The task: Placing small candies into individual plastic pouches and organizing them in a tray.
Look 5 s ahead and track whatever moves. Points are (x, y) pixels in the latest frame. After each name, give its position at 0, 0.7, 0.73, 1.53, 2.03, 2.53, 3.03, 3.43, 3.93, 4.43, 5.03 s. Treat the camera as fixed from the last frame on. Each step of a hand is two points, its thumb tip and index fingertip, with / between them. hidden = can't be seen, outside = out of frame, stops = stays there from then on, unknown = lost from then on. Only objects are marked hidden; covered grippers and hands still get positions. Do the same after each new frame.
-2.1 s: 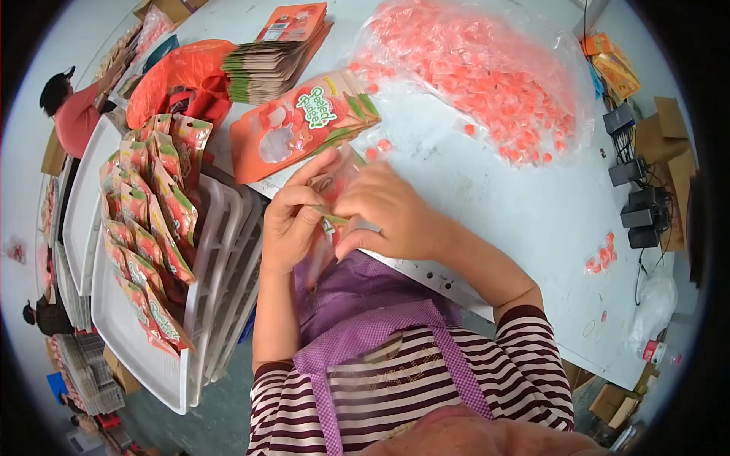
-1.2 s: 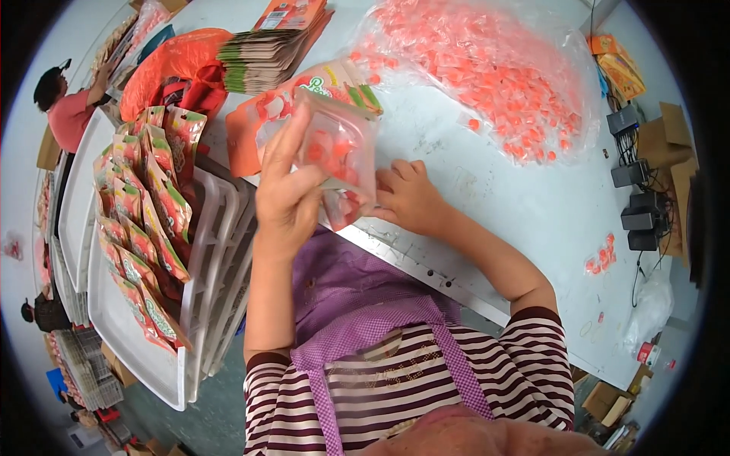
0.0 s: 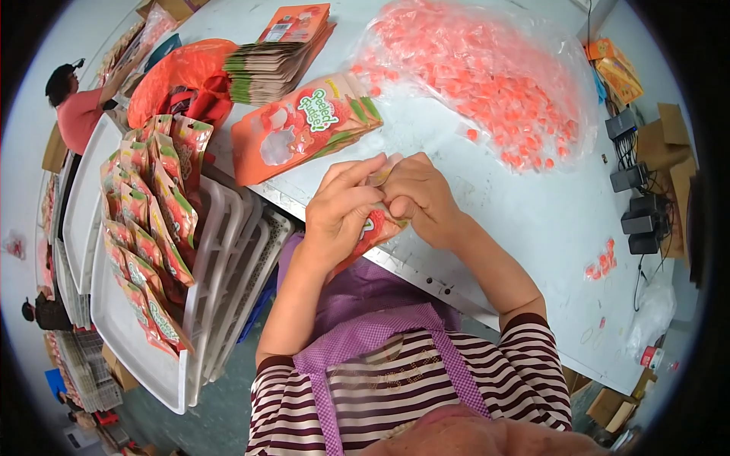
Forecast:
orange printed candy pouch: (371, 222) (364, 259) (362, 257) (332, 233) (336, 225) (333, 244) (335, 264) (333, 272) (350, 289) (323, 302) (75, 269)
left hand: (379, 199)/(378, 194) (380, 247)/(384, 245) (375, 246)/(379, 244) (273, 256)/(280, 218) (302, 246)/(296, 235) (314, 257)/(304, 231) (331, 278)/(322, 265) (333, 286)/(323, 273) (341, 305)/(332, 289) (305, 339)/(303, 301) (71, 280)/(72, 273)
right hand: (386, 211)/(389, 199) (400, 266)/(388, 254) (399, 269)/(388, 258) (376, 206)/(371, 197) (387, 187)/(389, 182) (379, 208)/(383, 202) (372, 242)/(360, 235) (379, 243)/(361, 243) (376, 266)/(365, 265) (377, 252)/(361, 238) (370, 192)/(360, 180)

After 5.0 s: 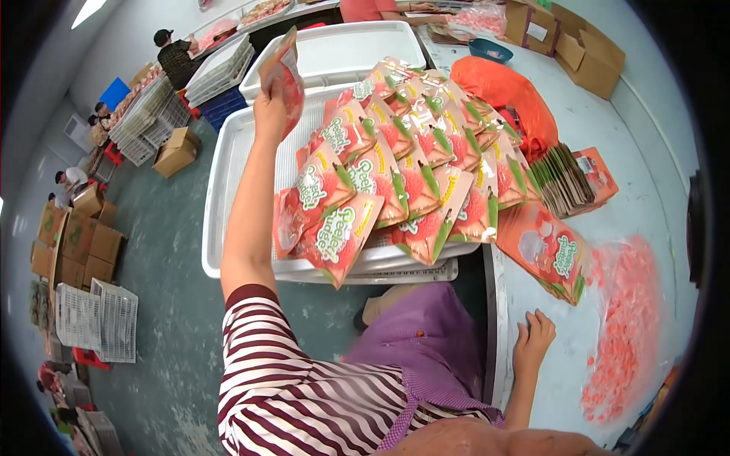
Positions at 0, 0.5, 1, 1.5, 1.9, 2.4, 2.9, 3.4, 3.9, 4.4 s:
orange printed candy pouch: (284, 80) (358, 89) (346, 89) (346, 89) (346, 89) (346, 89) (346, 89) (346, 89) (346, 89) hidden
orange printed candy pouch: (544, 249) (544, 249) (544, 249) (544, 249) (544, 249) (544, 249) (541, 256) (537, 296) (536, 314) (517, 333)
left hand: (277, 81)/(280, 78) (340, 97)/(324, 89) (295, 125)/(289, 111) (311, 177)/(305, 156) (314, 166)/(304, 150) (285, 158)/(280, 145) (439, 327)/(460, 270) (512, 352)/(533, 321) (506, 353)/(511, 346) (488, 370)/(516, 368)
right hand: (523, 328)/(529, 317) (526, 331)/(531, 321) (525, 330)/(531, 318) (526, 327)/(531, 316) (527, 330)/(532, 319) (534, 315)/(547, 305) (548, 279)/(582, 274) (528, 340)/(526, 338) (510, 350)/(518, 340) (519, 360)/(530, 372)

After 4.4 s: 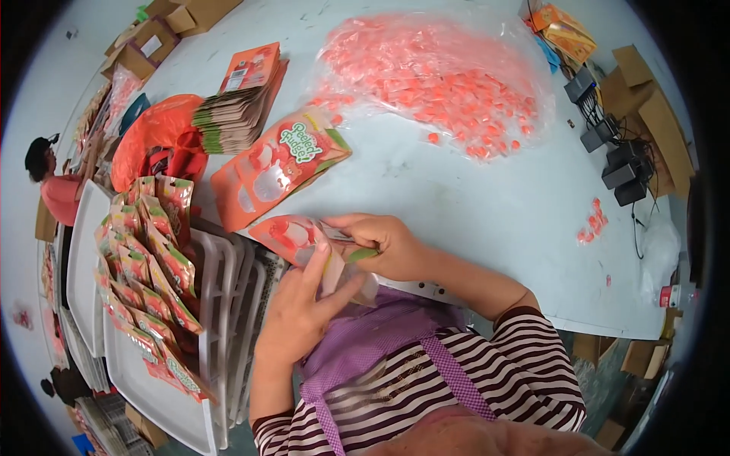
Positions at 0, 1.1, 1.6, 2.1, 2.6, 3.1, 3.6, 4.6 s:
handful of wrapped pink candies: hidden (407, 112) (425, 176) (426, 198) (425, 203) (416, 206) (410, 199) (362, 217)
left hand: (336, 301)/(343, 276) (349, 235)/(338, 235) (341, 230)/(327, 230) (337, 229)/(324, 230) (336, 229)/(323, 231) (337, 229)/(324, 230) (338, 229)/(326, 229) (306, 224)/(303, 218)
right hand: (350, 256)/(372, 248) (395, 110)/(399, 97) (420, 172)/(416, 168) (439, 221)/(435, 204) (452, 233)/(449, 209) (431, 252)/(424, 233) (408, 245)/(408, 203) (448, 207)/(453, 181)

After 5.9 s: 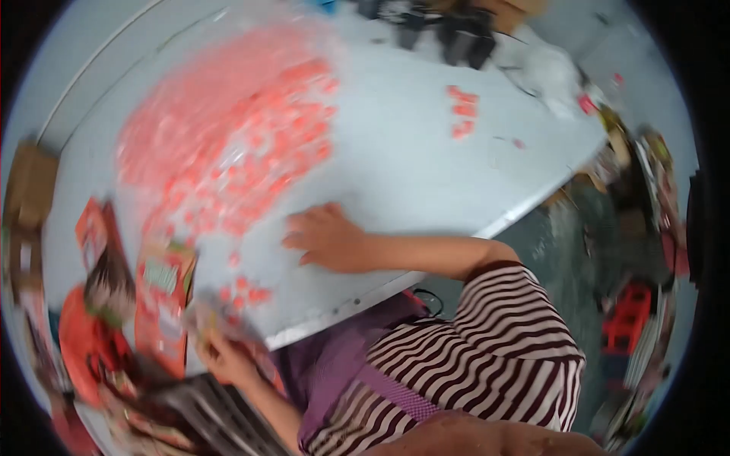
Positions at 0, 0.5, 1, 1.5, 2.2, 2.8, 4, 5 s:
handful of wrapped pink candies: (245, 294) (235, 296) (252, 284) (254, 282) (254, 282) (254, 282) (251, 286) (213, 274)
left hand: (209, 333)/(205, 329) (220, 324)/(217, 323) (219, 321)/(220, 322) (221, 321)/(219, 320) (224, 320)/(224, 321) (225, 319)/(225, 322) (225, 320)/(217, 318) (244, 308)/(230, 301)
right hand: (304, 265)/(287, 247) (268, 310)/(250, 296) (261, 268)/(247, 248) (266, 221)/(251, 203) (300, 243)/(277, 242) (267, 234)/(240, 224) (286, 298)/(245, 271) (199, 266)/(200, 270)

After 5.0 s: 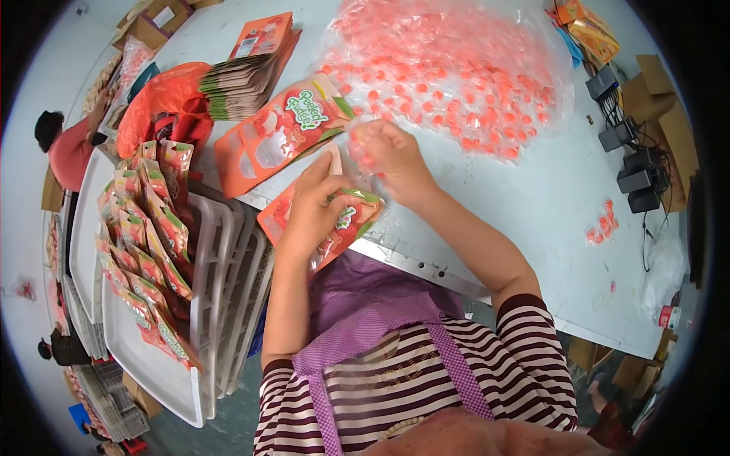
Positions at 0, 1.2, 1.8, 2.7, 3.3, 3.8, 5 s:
orange printed candy pouch: (325, 217) (316, 208) (312, 209) (318, 212) (290, 213) (265, 216) (344, 187)
handful of wrapped pink candies: (365, 150) (351, 160) (337, 172) (326, 160) (291, 185) (263, 206) (395, 115)
left hand: (348, 200)/(344, 184) (351, 191)/(353, 183) (331, 187)/(330, 183) (309, 187)/(305, 181) (276, 191)/(270, 187) (229, 218)/(223, 215) (342, 176)/(346, 171)
right hand: (361, 134)/(355, 138) (342, 147)/(347, 148) (322, 140)/(327, 142) (317, 101)/(303, 142) (310, 221)/(301, 188) (343, 222)/(326, 171) (419, 58)/(401, 84)

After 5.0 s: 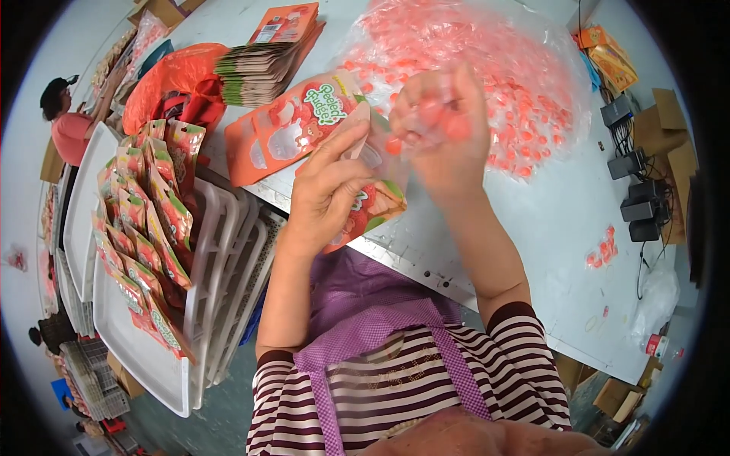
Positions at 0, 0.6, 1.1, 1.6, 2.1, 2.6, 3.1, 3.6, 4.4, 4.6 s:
orange printed candy pouch: (363, 188) (348, 189) (312, 182) (346, 200) (354, 284) (319, 276) (321, 236) (306, 248) (320, 292) (328, 299)
handful of wrapped pink candies: (428, 123) (365, 140) (315, 177) (342, 185) (333, 231) (323, 277) hidden hidden hidden hidden
left hand: (362, 177)/(368, 172) (347, 163)/(350, 158) (278, 195)/(274, 189) (329, 211)/(329, 203) (364, 274)/(367, 273) (270, 263)/(268, 260) (287, 249)/(282, 239) (281, 251)/(277, 242) (321, 304)/(307, 288) (329, 312)/(315, 293)
right hand: (458, 69)/(438, 92) (384, 121)/(363, 112) (406, 163)/(383, 137) (404, 153)/(409, 132) (397, 274)/(384, 271) (353, 248)/(340, 217) (359, 198)/(358, 196) (350, 211)/(348, 204) (341, 259)/(334, 257) (345, 277)/(340, 275)

